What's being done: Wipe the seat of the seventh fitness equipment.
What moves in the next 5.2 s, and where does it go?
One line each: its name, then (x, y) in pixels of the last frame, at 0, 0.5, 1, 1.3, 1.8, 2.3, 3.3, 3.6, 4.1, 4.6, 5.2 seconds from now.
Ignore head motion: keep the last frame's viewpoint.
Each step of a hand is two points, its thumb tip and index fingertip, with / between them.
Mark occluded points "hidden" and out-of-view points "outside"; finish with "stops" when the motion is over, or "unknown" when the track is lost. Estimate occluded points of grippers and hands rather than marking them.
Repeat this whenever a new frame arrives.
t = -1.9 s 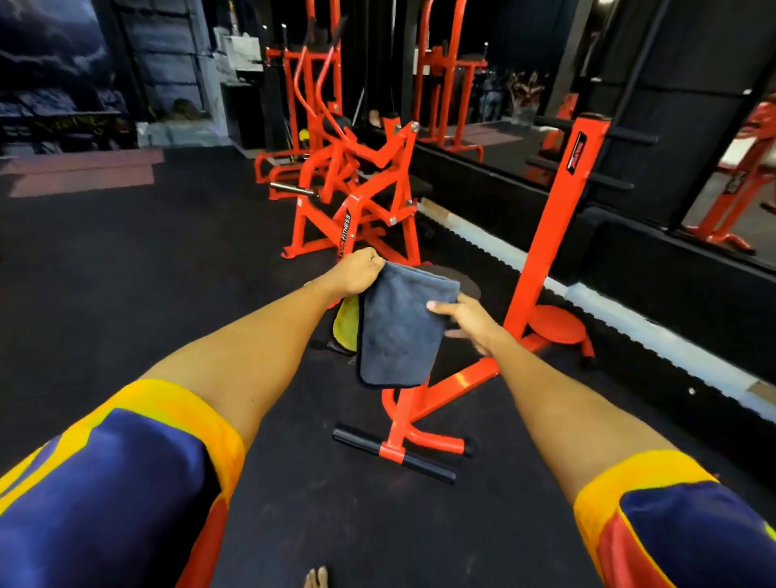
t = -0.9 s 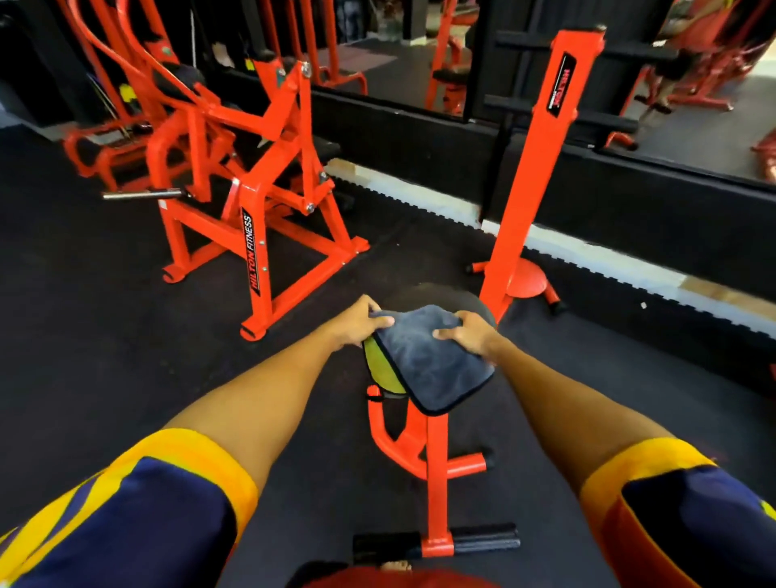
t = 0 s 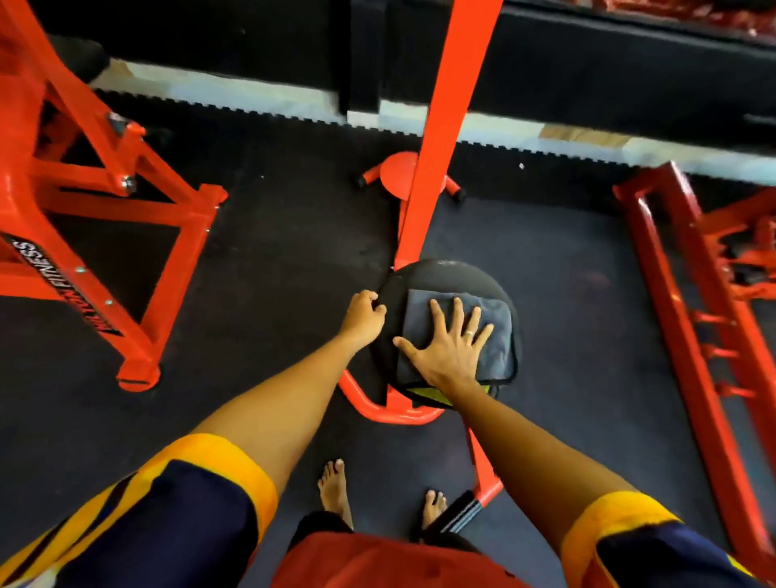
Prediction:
gray and yellow-green cleaning cloth: (461, 337) (474, 334) (450, 315) (449, 295) (415, 283) (453, 280) (446, 292) (463, 282) (469, 284) (451, 283) (448, 275)
left hand: (380, 308)/(374, 300) (392, 306)/(381, 287) (382, 302)/(375, 287) (378, 300)/(372, 289) (383, 305)/(374, 292) (380, 305)/(371, 292) (378, 291)/(376, 285) (386, 290)/(377, 283) (392, 290)/(380, 279) (381, 294)/(375, 291) (377, 304)/(367, 299)
right hand: (397, 338)/(435, 304) (436, 327)/(449, 297) (413, 344)/(414, 307) (409, 300)/(406, 276) (370, 282)/(384, 279) (412, 262)/(424, 259) (409, 312)/(407, 281) (430, 252)/(441, 255) (435, 280)/(441, 257) (421, 288)/(419, 264) (411, 247)/(423, 257)

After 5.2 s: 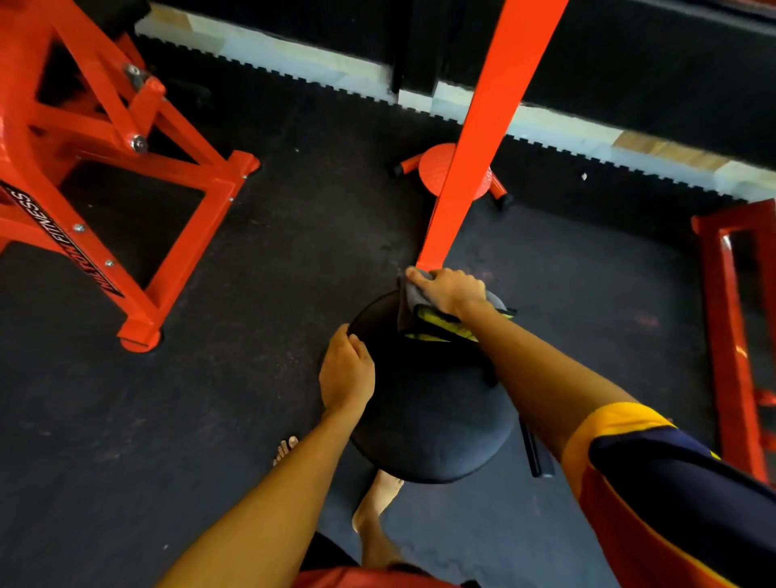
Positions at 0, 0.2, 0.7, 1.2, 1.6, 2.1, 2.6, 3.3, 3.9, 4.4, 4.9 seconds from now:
gray and yellow-green cleaning cloth: (446, 310) (426, 305) (445, 311) (470, 328) (444, 344) (396, 316) (404, 313) (444, 313) (454, 314) (471, 325) (493, 345)
left hand: (350, 334)/(342, 323) (350, 336)/(347, 326) (363, 313)/(357, 304) (357, 336)/(345, 322) (358, 325)/(353, 312) (358, 353)/(339, 334) (354, 349)/(342, 337) (369, 314)/(364, 298) (363, 350)/(355, 321) (372, 330)/(363, 307) (368, 326)/(359, 308)
right hand: (405, 271)/(423, 281) (371, 281)/(396, 288) (396, 287)/(417, 285) (436, 287)/(458, 286) (401, 363)/(411, 319) (323, 322)/(342, 322) (336, 314)/(361, 311) (386, 313)/(408, 292) (399, 315)/(416, 291) (428, 287)/(446, 286) (452, 331)/(471, 305)

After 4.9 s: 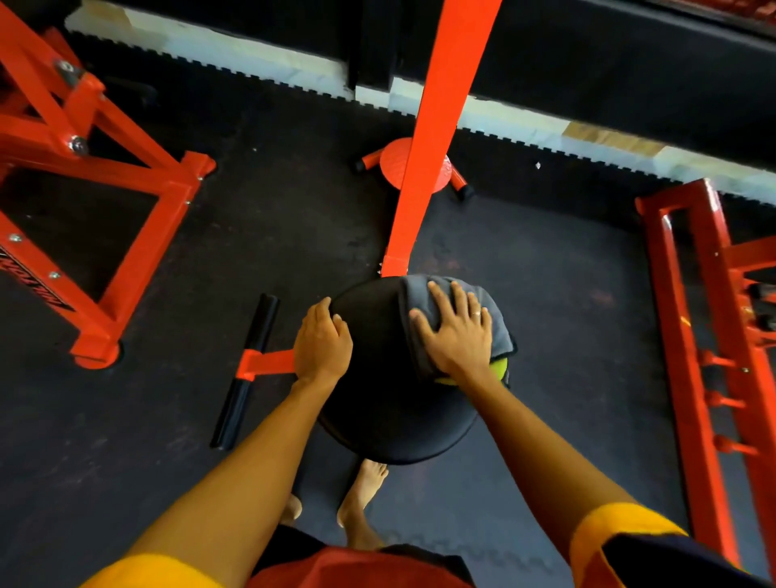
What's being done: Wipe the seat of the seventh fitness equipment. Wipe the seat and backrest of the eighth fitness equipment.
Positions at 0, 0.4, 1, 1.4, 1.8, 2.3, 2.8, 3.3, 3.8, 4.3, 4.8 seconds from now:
gray and yellow-green cleaning cloth: (456, 325) (395, 299) (416, 298) (457, 324) (467, 374) (438, 435) (404, 444) (256, 455) (82, 399) outside (62, 132)
round black swivel seat with orange footrest: (406, 369) (398, 374) (398, 375) (399, 369) (401, 362) (403, 354) (402, 351) (423, 342) stops
left hand: (334, 317)/(324, 299) (334, 311)/(326, 303) (340, 308)/(332, 293) (337, 307)/(330, 292) (335, 320)/(324, 303) (327, 358)/(308, 338) (330, 396)/(321, 405) (248, 428)/(268, 412) (62, 386)/(94, 344) outside (8, 109)/outside
right hand: (416, 315)/(433, 289) (334, 289)/(345, 287) (356, 270)/(370, 277) (425, 282)/(444, 286) (438, 337)/(484, 337) (394, 398)/(447, 393) (365, 453)/(380, 409) (271, 459)/(262, 410) (98, 384)/(107, 322) (21, 240)/(47, 235) (90, 110)/(110, 99)

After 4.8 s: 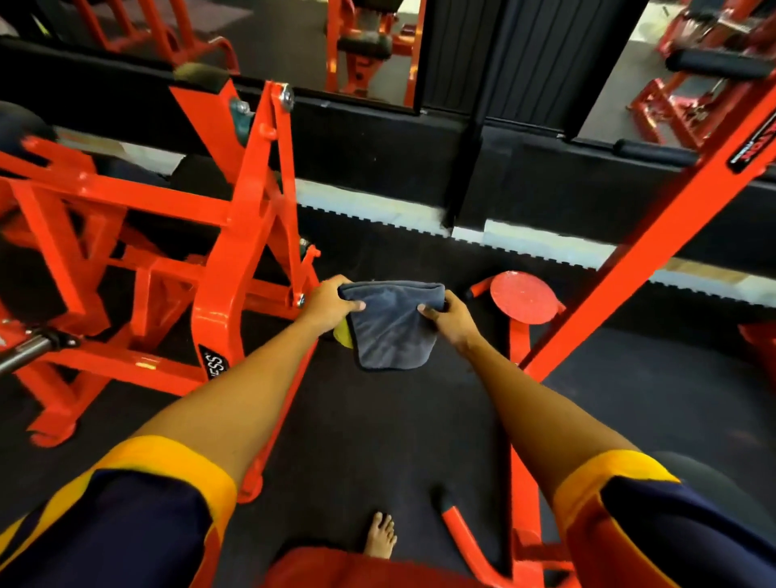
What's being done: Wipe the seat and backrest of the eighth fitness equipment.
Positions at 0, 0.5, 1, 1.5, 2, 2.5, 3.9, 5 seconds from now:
gray and yellow-green cleaning cloth: (393, 324) (401, 256) (382, 206) (361, 170) (339, 157) (311, 158) (288, 231) (284, 237)
left hand: (363, 310)/(353, 296) (378, 242)/(370, 233) (363, 194)/(354, 191) (344, 160)/(334, 161) (330, 155)/(322, 154) (316, 156)/(308, 158) (279, 244)/(281, 260) (275, 240)/(283, 256)
right hand: (419, 309)/(426, 298) (423, 241)/(428, 235) (398, 191)/(402, 187) (368, 156)/(371, 153) (341, 147)/(342, 147) (311, 153)/(313, 153) (287, 237)/(279, 230) (278, 230)/(279, 234)

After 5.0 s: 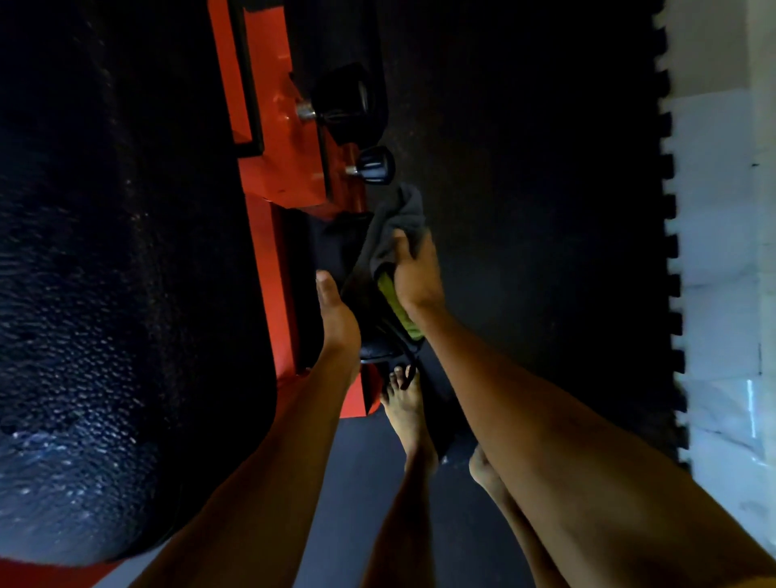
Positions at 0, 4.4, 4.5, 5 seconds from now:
gray and yellow-green cleaning cloth: (388, 257) (397, 328) (394, 313) (393, 309)
left hand: (320, 271)/(345, 280) (324, 258)/(328, 265) (317, 262)/(339, 271) unknown
right hand: (392, 232)/(412, 224) (372, 349)/(390, 306) (374, 312)/(385, 274) unknown

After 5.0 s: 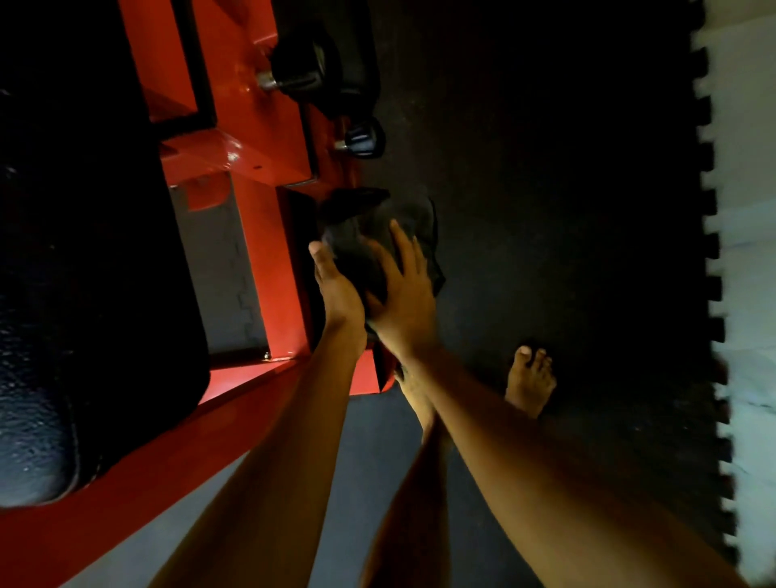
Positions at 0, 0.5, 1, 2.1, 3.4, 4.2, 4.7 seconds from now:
gray and yellow-green cleaning cloth: (391, 282) (389, 277) (388, 272) (397, 304) (378, 244) (466, 201) (471, 9)

